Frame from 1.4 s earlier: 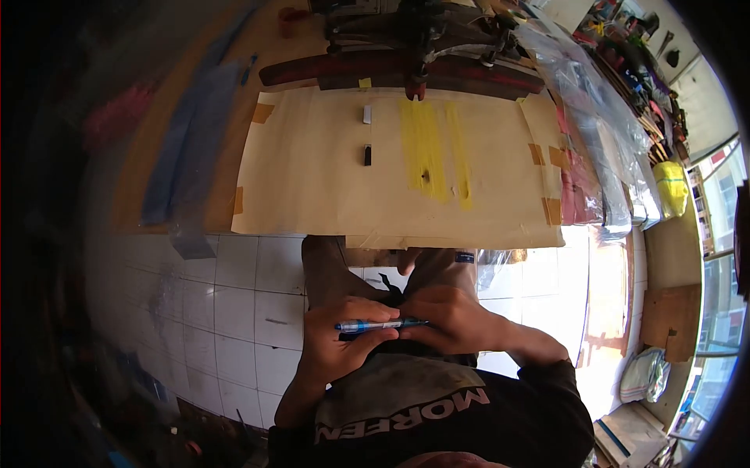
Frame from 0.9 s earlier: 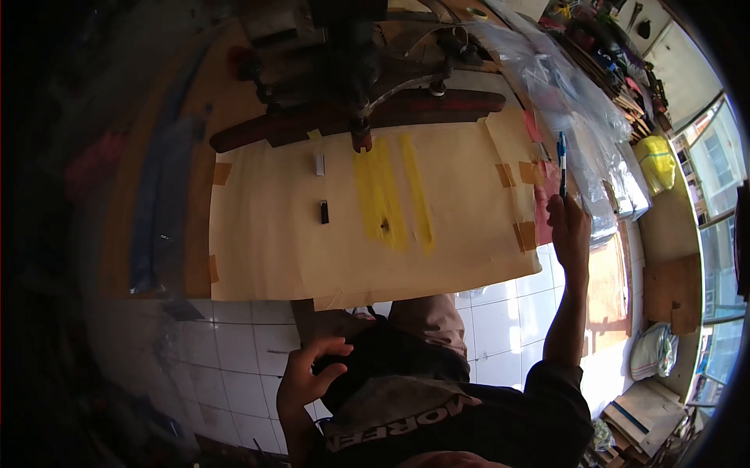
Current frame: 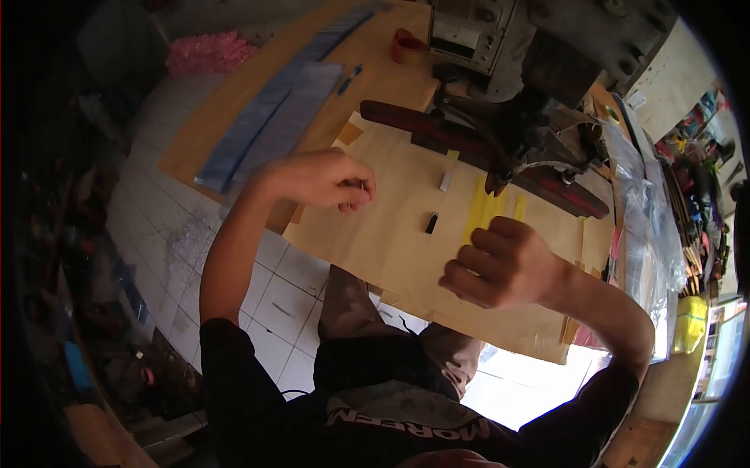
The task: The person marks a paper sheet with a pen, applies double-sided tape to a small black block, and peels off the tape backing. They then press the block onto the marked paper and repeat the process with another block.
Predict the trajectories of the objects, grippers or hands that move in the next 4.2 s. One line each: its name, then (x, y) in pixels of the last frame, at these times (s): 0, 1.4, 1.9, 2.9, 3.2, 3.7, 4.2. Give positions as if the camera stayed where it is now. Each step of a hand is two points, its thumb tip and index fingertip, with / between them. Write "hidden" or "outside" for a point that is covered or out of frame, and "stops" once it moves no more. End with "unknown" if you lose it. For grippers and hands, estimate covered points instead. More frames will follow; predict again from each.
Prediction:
blue pen: (614, 248) (621, 252) (451, 271) (304, 64) (349, 84) stops
left hand: (362, 199)/(362, 197) (428, 303)/(433, 296) (438, 293)/(443, 273) (307, 63)/(293, 61) (378, 227)/(376, 215) (387, 247)/(387, 239) (387, 245)/(385, 241)
right hand: (462, 270)/(470, 268) (621, 272)/(621, 281) (440, 321)/(443, 300) (481, 292)/(478, 274) (472, 217)/(484, 189) (475, 177)/(491, 167) (474, 183)/(484, 168)

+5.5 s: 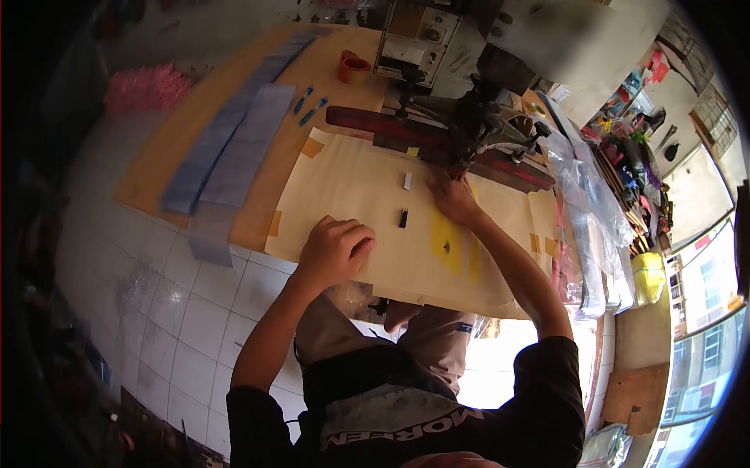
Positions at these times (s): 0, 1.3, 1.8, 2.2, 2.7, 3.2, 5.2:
small black block: hidden (430, 189) (447, 240) (434, 248) (445, 252) (436, 243) (442, 201)
left hand: (370, 240)/(368, 238) (371, 241)/(371, 235) (438, 245)/(435, 218) (428, 250)/(428, 223) (436, 255)/(446, 231) (423, 248)/(423, 225) (442, 218)/(439, 175)
right hand: (430, 180)/(433, 163) (433, 216)/(439, 191) (474, 271)/(469, 246) (474, 250)/(473, 236) (460, 254)/(461, 240) (455, 254)/(461, 244) unknown

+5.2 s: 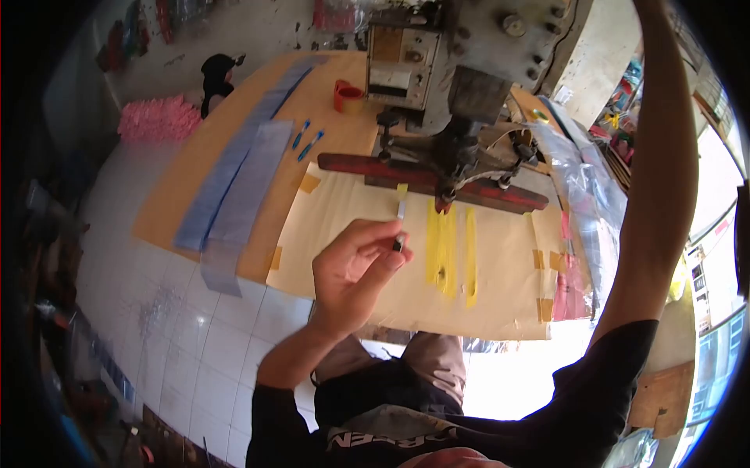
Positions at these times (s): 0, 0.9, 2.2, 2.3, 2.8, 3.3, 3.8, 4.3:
small black block: (398, 243) (433, 286) (424, 302) (422, 303) (420, 309) (418, 322) (353, 290) (382, 291)
left hand: (399, 259)/(394, 218) (424, 290)/(434, 264) (418, 301)/(411, 283) (416, 302)/(415, 285) (414, 319)/(429, 307) (416, 329)/(416, 326) (337, 293)/(323, 265) (382, 297)/(386, 271)

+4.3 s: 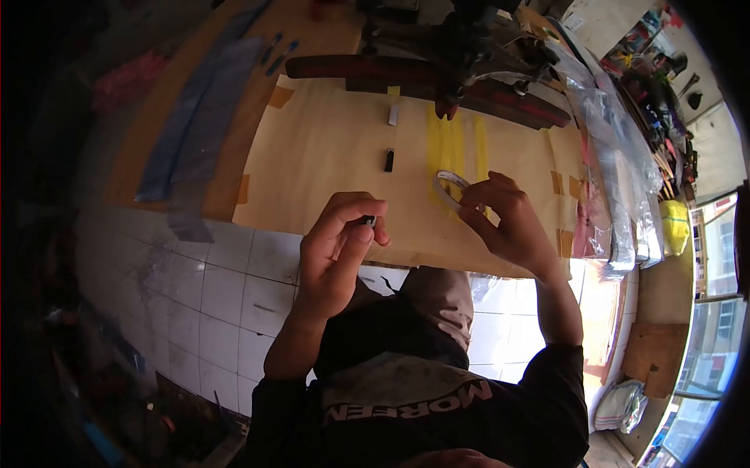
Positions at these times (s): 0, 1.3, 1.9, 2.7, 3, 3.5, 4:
small black block: (368, 222) hidden (374, 202) (386, 202) (405, 196) (426, 212) (440, 221)
roll of white double-sided tape: (457, 193) (445, 222) (446, 216) (457, 201) (469, 184) (492, 210) (478, 230)
left hand: (368, 231)/(373, 193) (420, 225)/(432, 192) (412, 219)/(414, 183) (433, 212)/(428, 207) (420, 201)/(447, 171) (431, 221)/(447, 186) (436, 223)/(450, 201)
right hand: (464, 213)/(466, 202) (460, 246)/(442, 217) (486, 249)/(460, 230) (457, 236)/(483, 195) (463, 216)/(476, 192) (491, 216)/(504, 192) (476, 240)/(488, 214)

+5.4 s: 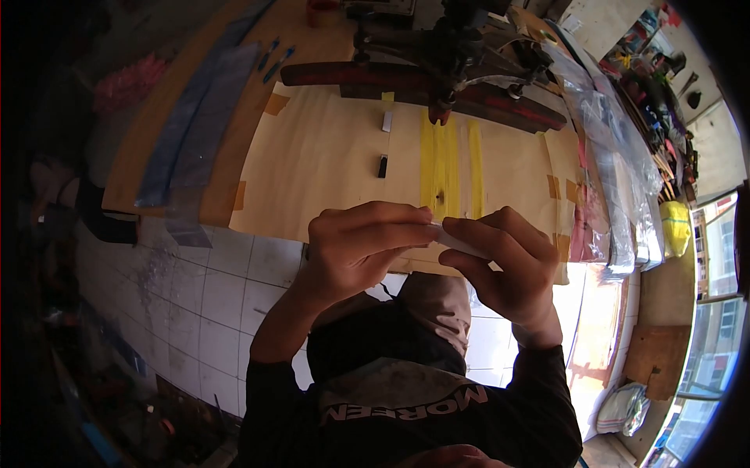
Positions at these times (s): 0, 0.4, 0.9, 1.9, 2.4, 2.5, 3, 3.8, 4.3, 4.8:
small black block: hidden (409, 231) (407, 233) (416, 242) (417, 249) (418, 250) (415, 251) (410, 252) (401, 241) (403, 241)
roll of white double-sided tape: (462, 242) (440, 246) (448, 244) (456, 252) (449, 252) (449, 253) (450, 255) hidden hidden hidden
left hand: (419, 236)/(424, 230) (397, 222)/(392, 215) (402, 231)/(396, 219) (417, 246)/(421, 221) (421, 253)/(421, 234) (422, 255)/(421, 237) (421, 257)/(422, 244) (404, 253)/(398, 243) (389, 246)/(377, 234) (392, 248)/(379, 234)
right hand: (448, 250)/(453, 222) (443, 251)/(440, 224) (455, 256)/(447, 227) (454, 263)/(456, 232) (452, 274)/(453, 240) (452, 278)/(454, 244) (452, 280)/(454, 247) (438, 279)/(433, 253) (437, 275)/(422, 245) (439, 273)/(424, 244)

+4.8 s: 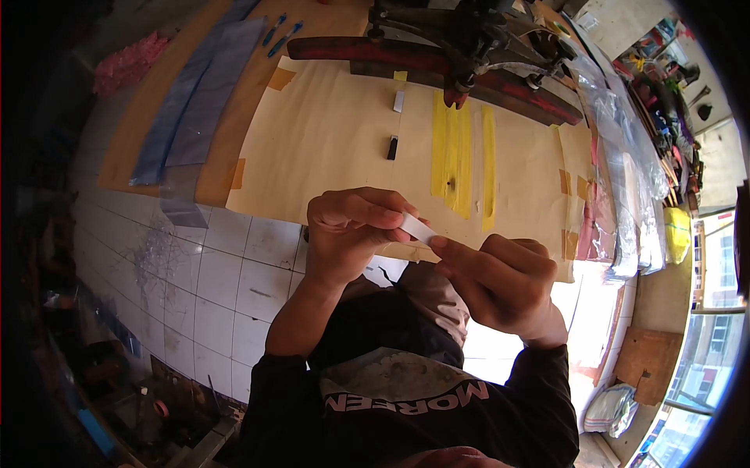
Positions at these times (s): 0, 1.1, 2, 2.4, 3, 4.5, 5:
small black block: (416, 230) (412, 228) (412, 219) (403, 228) (410, 232) (437, 227) (446, 232)
roll of white double-sided tape: hidden (477, 270) (473, 249) (469, 223) (484, 219) (543, 187) (543, 187)
left hand: (403, 237)/(390, 221) (397, 232)/(384, 217) (418, 236)/(415, 196) (418, 243)/(422, 218) (434, 236)/(423, 210) (441, 238)/(405, 191) (438, 237)/(420, 198)
right hand: (451, 267)/(440, 236) (439, 266)/(445, 249) (446, 239)/(450, 235) (444, 242)/(449, 236) (460, 238)/(461, 230) (463, 237)/(470, 211) (470, 237)/(476, 226)

